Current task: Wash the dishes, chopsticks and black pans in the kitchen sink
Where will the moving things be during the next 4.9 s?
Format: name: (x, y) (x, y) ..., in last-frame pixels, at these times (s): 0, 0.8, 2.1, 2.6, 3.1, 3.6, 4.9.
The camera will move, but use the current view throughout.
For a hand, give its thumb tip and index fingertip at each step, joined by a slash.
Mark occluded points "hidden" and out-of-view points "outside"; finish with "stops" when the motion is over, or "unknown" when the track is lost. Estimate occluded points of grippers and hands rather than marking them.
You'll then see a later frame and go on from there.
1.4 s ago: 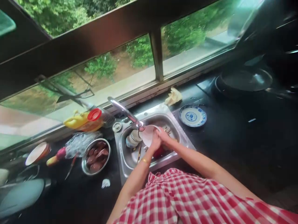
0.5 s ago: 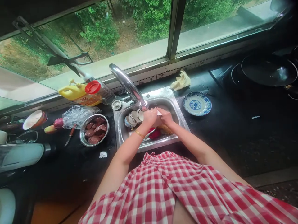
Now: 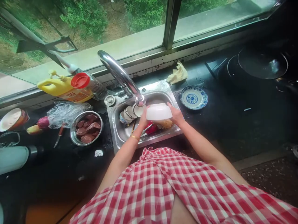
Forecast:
large white bowl: (159, 112) (217, 122) (217, 117) stops
bunch of chopsticks: (134, 126) (142, 122) (129, 126) (130, 123) (137, 115) (136, 112) (146, 113)
left hand: (154, 115)/(151, 106) (139, 124)/(136, 122) (125, 138)/(126, 140) (128, 134)/(129, 137) (136, 124)/(136, 124) (124, 118)/(123, 120) (139, 116)/(138, 117)
right hand: (166, 112)/(165, 105) (210, 130)/(210, 128) (151, 115)/(152, 115) (156, 103)/(157, 101) (148, 114)/(147, 112) (146, 117)/(145, 118) unknown

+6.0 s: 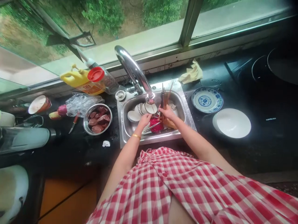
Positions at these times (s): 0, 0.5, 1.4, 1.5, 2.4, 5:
bunch of chopsticks: (164, 105) (175, 100) (180, 101) (190, 98) (152, 116) (146, 119)
left hand: (152, 117)/(153, 120) (154, 125)/(154, 125) (158, 128)/(158, 130) (159, 133)/(160, 134) (148, 118)/(149, 117) (149, 119)/(147, 112)
right hand: (158, 110)/(159, 110) (169, 103)/(170, 103) (170, 105)/(172, 105) (178, 100)/(179, 101) unknown

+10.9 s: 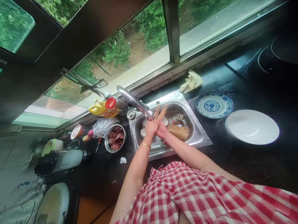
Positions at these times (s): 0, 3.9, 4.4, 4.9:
bunch of chopsticks: (160, 116) (159, 115) (162, 117) (167, 114)
left hand: (156, 120)/(154, 115) (161, 116)/(158, 112) (162, 115)/(158, 110) (162, 119)/(159, 114)

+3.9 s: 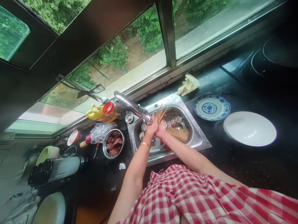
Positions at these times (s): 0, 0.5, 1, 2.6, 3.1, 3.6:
bunch of chopsticks: (158, 119) (161, 121) (166, 118) (163, 119) (160, 126) (153, 129)
left hand: (160, 120)/(157, 115) (161, 119)/(157, 114) (161, 123)/(158, 117) (154, 125)/(159, 124) (163, 136)/(162, 138) (155, 143)/(153, 139)

